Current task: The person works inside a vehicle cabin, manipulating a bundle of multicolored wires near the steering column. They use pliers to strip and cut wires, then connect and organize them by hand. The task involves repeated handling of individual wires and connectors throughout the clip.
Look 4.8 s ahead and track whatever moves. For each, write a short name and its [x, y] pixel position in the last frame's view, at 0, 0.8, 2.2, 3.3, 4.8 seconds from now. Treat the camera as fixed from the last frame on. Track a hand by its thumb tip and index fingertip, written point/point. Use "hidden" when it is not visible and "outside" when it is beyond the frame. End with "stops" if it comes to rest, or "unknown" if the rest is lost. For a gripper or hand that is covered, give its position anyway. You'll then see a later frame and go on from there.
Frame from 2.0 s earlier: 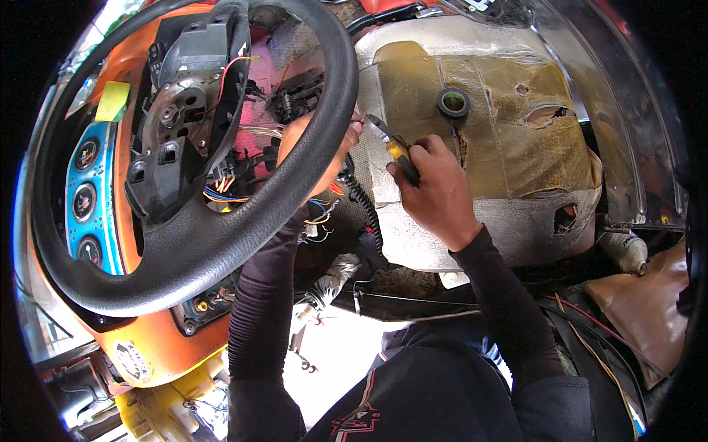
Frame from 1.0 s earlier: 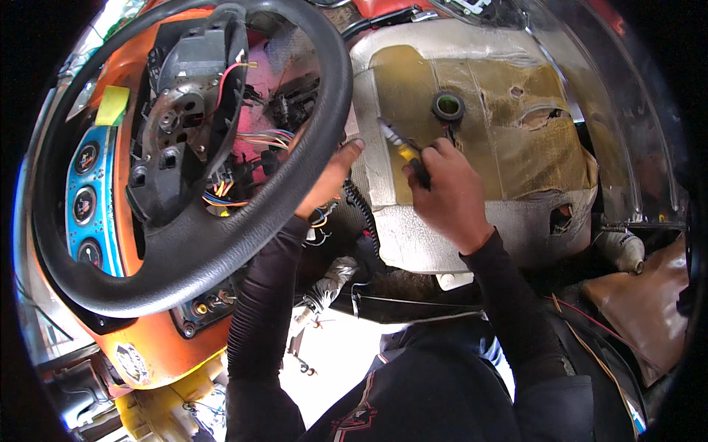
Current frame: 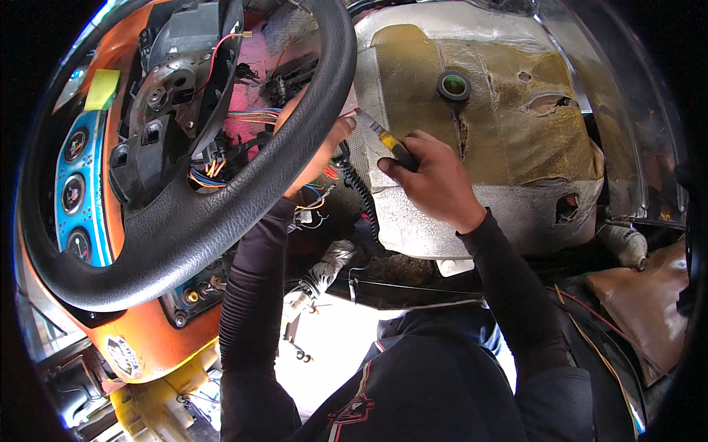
yellow and black handled pliers: [388, 141] [398, 138] [477, 150] stops
bundle of multicolored wires: [262, 115] [260, 119] [257, 105] hidden [344, 170]
left hand: [346, 120]/[343, 87] [373, 118]/[348, 116] [329, 110]/[335, 86] [303, 182]/[304, 166] [309, 156]/[315, 152]
right hand: [384, 164]/[404, 161] [385, 160]/[398, 155] [407, 152]/[413, 128] [270, 112]/[262, 93] [323, 155]/[311, 149]

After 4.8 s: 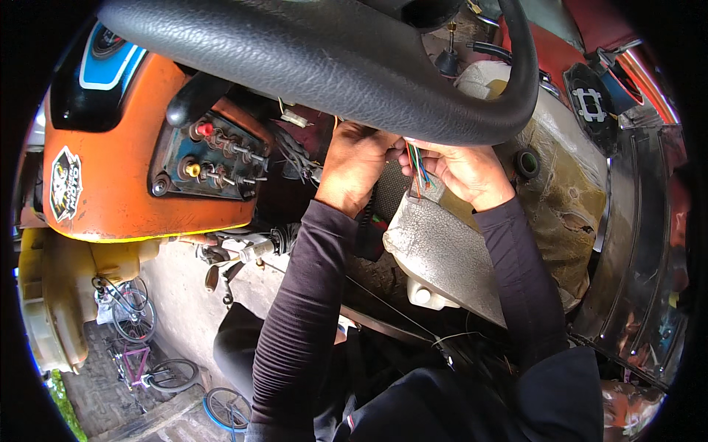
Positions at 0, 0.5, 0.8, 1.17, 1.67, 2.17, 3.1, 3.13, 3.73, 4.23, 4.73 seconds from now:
yellow and black handled pliers: [512, 221] [512, 221] [512, 221] [512, 221] [512, 221] [511, 218] [507, 213] [504, 209] [470, 172] [488, 182] [502, 191]
bundle of multicolored wires: [416, 161] [412, 168] [401, 124] [399, 112] [428, 99] [399, 87] [376, 94] [378, 93] [381, 80] hidden hidden
left hand: [398, 128]/[403, 128] [403, 134]/[399, 121] [410, 136]/[402, 118] [410, 151]/[399, 123] [445, 177]/[453, 132] [442, 154]/[448, 130] [417, 132]/[414, 121] [419, 132]/[414, 122] [434, 141]/[425, 130] [424, 139]/[420, 124] [410, 131]/[411, 116]
right hand: [412, 137]/[401, 124] [416, 160]/[402, 151] [415, 164]/[405, 159] [421, 163]/[415, 157] [469, 144]/[458, 140] [453, 159]/[444, 158] [509, 223]/[497, 214] [493, 216]/[487, 211] [458, 189]/[463, 191] [452, 187]/[465, 165] [485, 198]/[494, 209]

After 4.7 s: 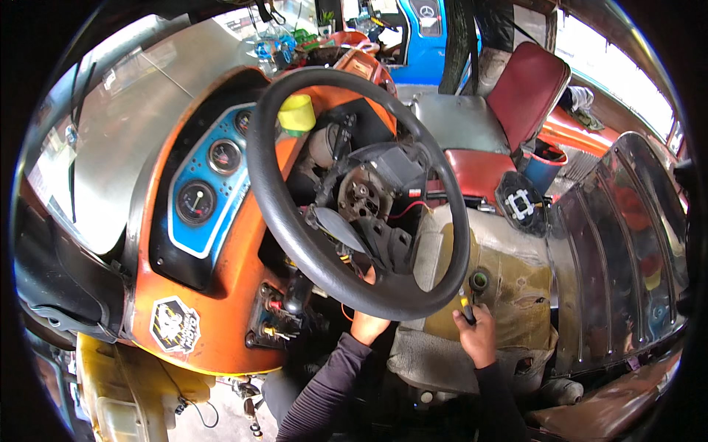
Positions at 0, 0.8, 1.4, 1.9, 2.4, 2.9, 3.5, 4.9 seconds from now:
yellow and black handled pliers: [466, 305] [431, 312] [435, 306] [445, 313] [442, 309] [435, 310] [436, 307] [461, 308]
bundle of multicolored wires: hidden hidden [408, 303] [410, 299] [412, 302] [407, 304] [406, 300] [402, 290]
left hand: [395, 284]/[393, 272] [411, 289]/[409, 269] [410, 290]/[410, 281] [408, 287]/[408, 281] [414, 290]/[414, 282] [404, 285]/[404, 284] [404, 281]/[404, 275] [396, 272]/[399, 267]
right hand: [455, 314]/[463, 319] [425, 293]/[424, 289] [421, 296]/[419, 292] [444, 321]/[454, 312] [437, 321]/[449, 322] [432, 317]/[442, 312] [430, 313]/[439, 305] [461, 318]/[473, 310]

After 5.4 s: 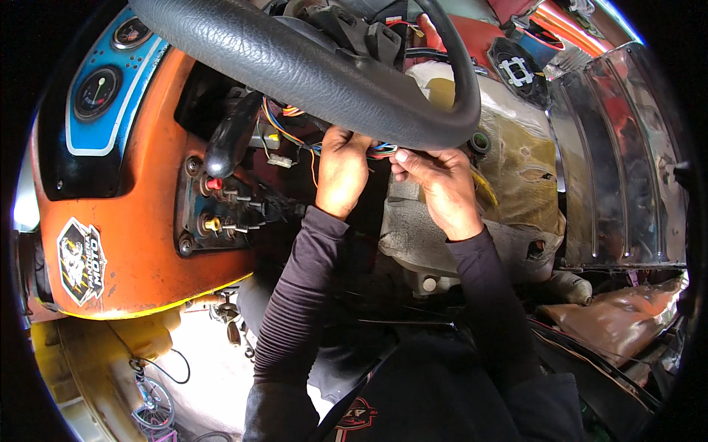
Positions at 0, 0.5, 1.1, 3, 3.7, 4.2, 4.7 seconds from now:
yellow and black handled pliers: [481, 183] [481, 183] [481, 183] [487, 181] [465, 188] [439, 176] [436, 176]
bundle of multicolored wires: [381, 150] [382, 154] [393, 153] [394, 153] [394, 152] [395, 165] [393, 171]
left hand: [367, 123]/[376, 127] [364, 128]/[372, 128] [392, 143]/[393, 132] [394, 145]/[390, 141] [393, 151]/[394, 138] [388, 156]/[399, 141] [400, 153]/[391, 138]
right hand: [402, 155]/[395, 148] [405, 156]/[398, 150] [412, 144]/[406, 145] [490, 175]/[480, 171] [451, 195]/[451, 189] [430, 184]/[441, 168] [421, 190]/[437, 190]

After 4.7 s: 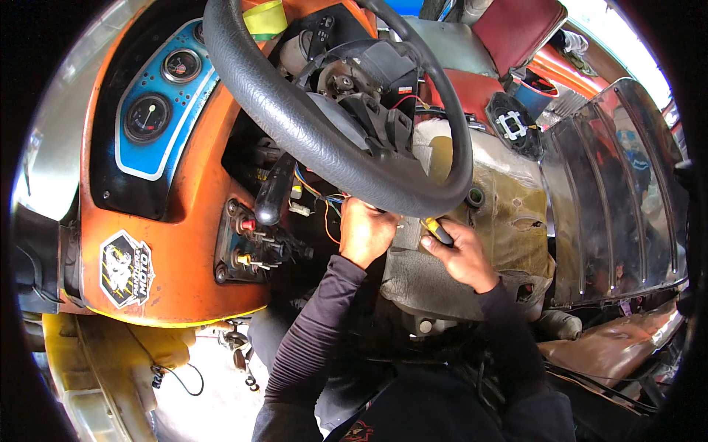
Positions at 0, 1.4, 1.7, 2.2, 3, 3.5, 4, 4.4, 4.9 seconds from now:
yellow and black handled pliers: [435, 229] [476, 239] stops
bundle of multicolored wires: [398, 223] [385, 213] [386, 212] [377, 190] [365, 165] [353, 163] [348, 161] [345, 161] [319, 138]
left hand: [405, 208]/[397, 195] [372, 185]/[380, 181] [376, 185]/[381, 178] [388, 194]/[388, 179] [357, 334]/[351, 323] [348, 382]/[347, 377] [365, 387]/[367, 388] [345, 377]/[346, 377] [349, 398]/[350, 389]
right hand: [422, 241]/[435, 241] [405, 217]/[401, 211] [408, 221]/[405, 215] [424, 201]/[421, 198] [413, 211]/[412, 204] [402, 173]/[399, 167] [384, 178]/[384, 171] [376, 172]/[377, 168] [350, 101]/[351, 98]

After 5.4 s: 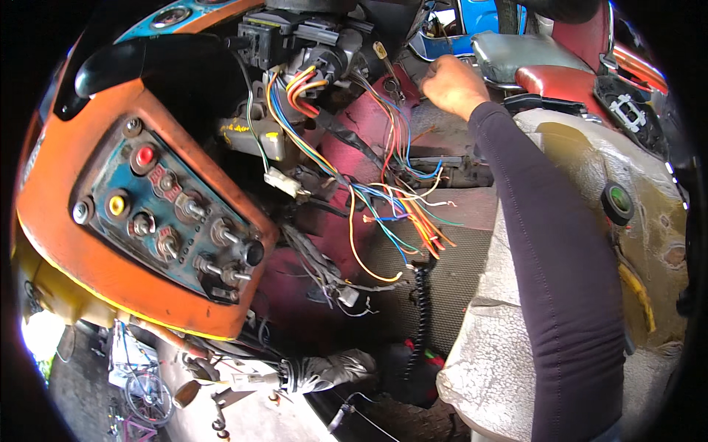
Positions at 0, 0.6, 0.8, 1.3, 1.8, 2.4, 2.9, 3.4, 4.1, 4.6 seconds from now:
bundle of multicolored wires: [395, 133] [392, 131] [397, 130] [400, 123] [401, 126] [401, 130] [397, 132] [399, 129] [426, 130] [430, 130]
black turn signal lever: [149, 62] [149, 62] [149, 62] [155, 28] [156, 47] [153, 54] [156, 37] [154, 52] [215, 13] [201, 6]
right hand: [425, 84]/[431, 81] [433, 73]/[436, 72] [408, 78]/[406, 83] [373, 58]/[371, 72] [375, 91]/[379, 96] [378, 97]/[381, 100] [379, 99]/[385, 102] [384, 96]/[385, 98] [424, 85]/[428, 85] [443, 92]/[447, 93]

